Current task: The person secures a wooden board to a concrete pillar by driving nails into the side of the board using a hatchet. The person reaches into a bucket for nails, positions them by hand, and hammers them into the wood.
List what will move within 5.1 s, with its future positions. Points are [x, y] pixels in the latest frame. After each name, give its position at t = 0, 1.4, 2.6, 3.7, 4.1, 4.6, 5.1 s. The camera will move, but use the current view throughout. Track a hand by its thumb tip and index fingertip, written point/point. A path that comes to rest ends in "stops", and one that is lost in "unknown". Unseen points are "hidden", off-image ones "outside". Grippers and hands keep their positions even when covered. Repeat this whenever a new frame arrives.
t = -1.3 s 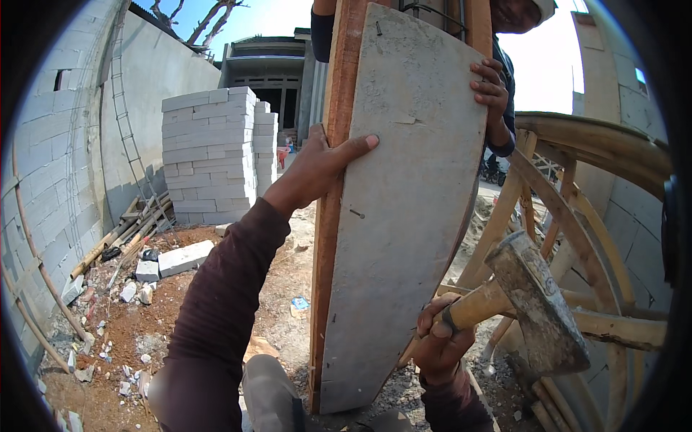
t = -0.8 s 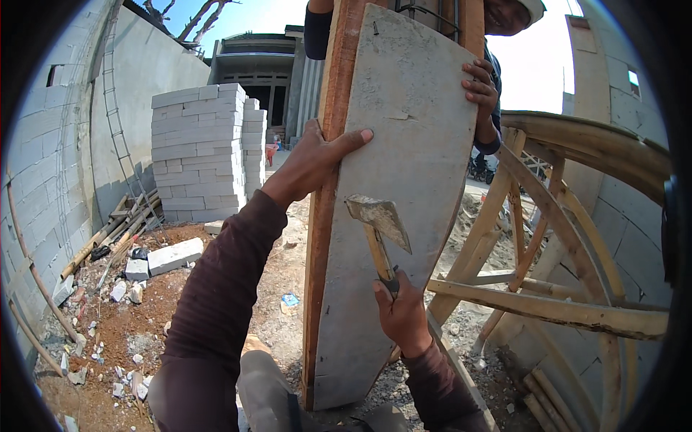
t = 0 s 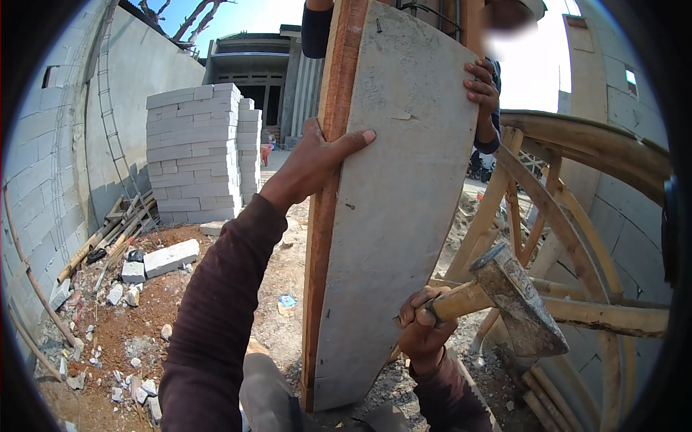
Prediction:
hatchet with wooden handle: [481, 295] [391, 254] outside hidden hidden hidden hidden
steel nail: hidden hidden hidden hidden hidden [389, 431] [389, 356]
left hand: [372, 137]/[340, 130] [361, 130]/[327, 127] [357, 425]/[359, 421] [355, 429]/[347, 431] [397, 422]/[392, 424] [406, 426]/[407, 425] [390, 358]/[393, 355]
right hand: [414, 295]/[414, 287] [399, 287]/[413, 278] outside outside outside outside outside

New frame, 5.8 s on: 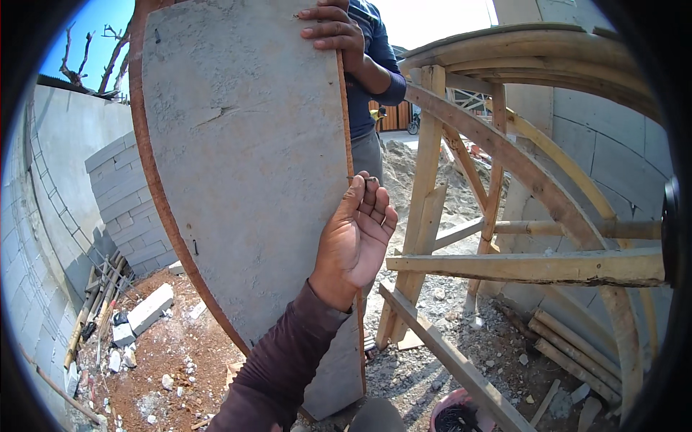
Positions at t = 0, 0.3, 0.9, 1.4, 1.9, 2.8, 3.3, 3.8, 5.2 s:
hatchet with wooden handle: hidden hidden [433, 225] [388, 218] [390, 359] [372, 217] [396, 229] [531, 308] [392, 227]
steel nail: [360, 178] [353, 179] [354, 175] [354, 176] [351, 179] [345, 186] stops
left hand: [354, 180]/[364, 175] [349, 181]/[359, 176] [346, 179]/[356, 175] [349, 176]/[359, 171] [407, 139]/[389, 132] [373, 133]/[341, 120] [372, 133]/[343, 117] [359, 126]/[345, 108] [358, 93]/[342, 72]
right hand: outside outside [417, 262]/[415, 248] [392, 256]/[389, 251] [386, 389]/[375, 384] [379, 266]/[379, 273] [394, 270]/[390, 282] [482, 324]/[458, 291] [402, 259]/[407, 264]

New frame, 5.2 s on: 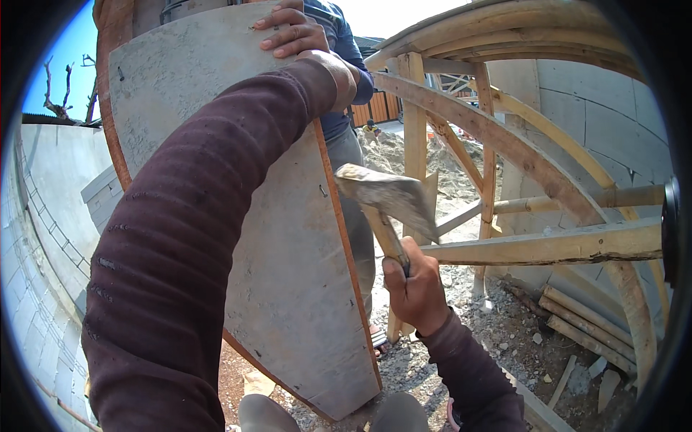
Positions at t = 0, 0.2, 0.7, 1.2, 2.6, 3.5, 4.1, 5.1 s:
hatchet with wooden handle: [381, 224] [404, 230] [355, 255] hidden outside outside hidden hidden
left hand: [332, 93]/[314, 74] [332, 95]/[316, 75] [356, 102]/[336, 85] outside/[366, 427] outside [394, 397]/[405, 410] [378, 400]/[384, 398] [203, 305]/[197, 303]
right hand: [389, 258]/[397, 261] [407, 269]/[399, 270] [368, 288]/[377, 298] outside [465, 404]/[463, 404] [404, 415]/[406, 415] [437, 423]/[445, 421] [427, 427]/[435, 421]

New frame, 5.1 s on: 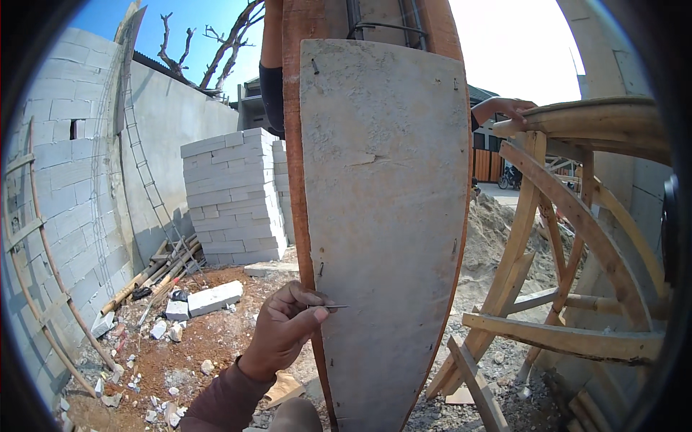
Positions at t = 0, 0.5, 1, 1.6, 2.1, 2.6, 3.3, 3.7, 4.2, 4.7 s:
hatchet with wooden handle: hidden hidden [445, 366] [451, 235] [401, 199] [409, 176] [566, 152] [638, 171] [651, 320] [388, 203]
steel nail: [329, 307] [320, 176] [320, 153] [315, 142] [325, 144] [326, 148] [317, 167] stops
left hand: [323, 308]/[316, 303] [307, 181]/[302, 173] [302, 151]/[308, 149] [323, 148]/[320, 146] [327, 157]/[321, 152] [327, 160]/[324, 154] [259, 126]/[261, 134] [311, 96]/[314, 136] [308, 99]/[316, 135] [300, 95]/[313, 137]
right hand: outside outside [425, 416]/[418, 407] [443, 308]/[432, 294] [411, 266]/[408, 246] [406, 254]/[423, 219] [492, 261]/[496, 212] [566, 280]/[544, 216] [507, 286]/[495, 238] [396, 264]/[421, 258]

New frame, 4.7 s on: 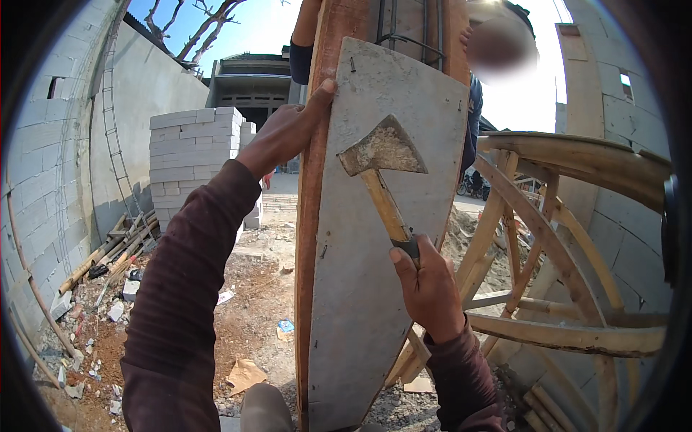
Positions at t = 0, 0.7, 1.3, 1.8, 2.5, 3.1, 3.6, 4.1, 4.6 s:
hatchet with wooden handle: [381, 197] [368, 220] [443, 168] [380, 201] [418, 356] [475, 359] [463, 309] [505, 223] [502, 215]
steel nail: hidden hidden hidden hidden hidden [416, 376] [466, 171] [459, 168] [455, 169]
left hand: [329, 87]/[318, 125] [321, 83]/[322, 115] [323, 82]/[319, 116] [322, 85]/[315, 121] [408, 382]/[389, 346] [415, 381]/[423, 372] [466, 176]/[465, 168] [457, 172]/[457, 164] [451, 174]/[452, 165]
right hand: [401, 250]/[417, 246] [408, 257]/[426, 259] [464, 229]/[460, 235] [404, 252]/[422, 246] [390, 388]/[392, 375] [435, 373]/[431, 374] [460, 343]/[440, 347] [496, 267]/[489, 260] [488, 249]/[486, 247]

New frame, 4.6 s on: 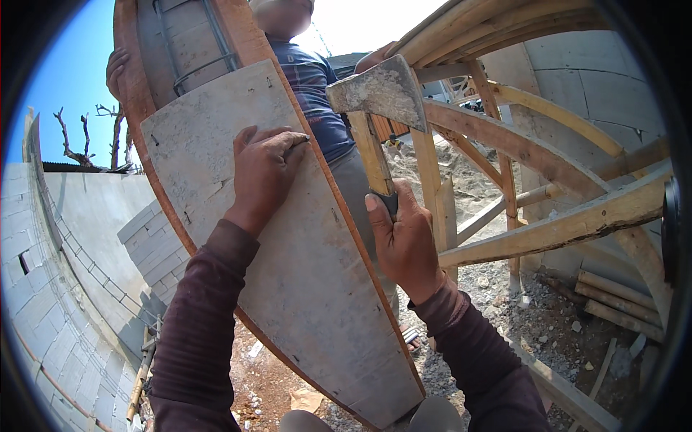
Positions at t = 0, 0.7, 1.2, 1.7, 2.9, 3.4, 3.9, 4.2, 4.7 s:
hatchet with wooden handle: [369, 149] [389, 140] [361, 153] [348, 168] [361, 107] [329, 59] [360, 155] [377, 47] [422, 63]
left hand: [301, 146]/[300, 137] [257, 66]/[219, 79] stops
right hand: [368, 199]/[380, 192] [371, 198]/[383, 187] [394, 210]/[404, 197] [369, 203]/[389, 201] [372, 161]/[391, 166] [379, 107]/[416, 118] [398, 151]/[432, 156] [406, 97]/[428, 126] [397, 125]/[407, 140]

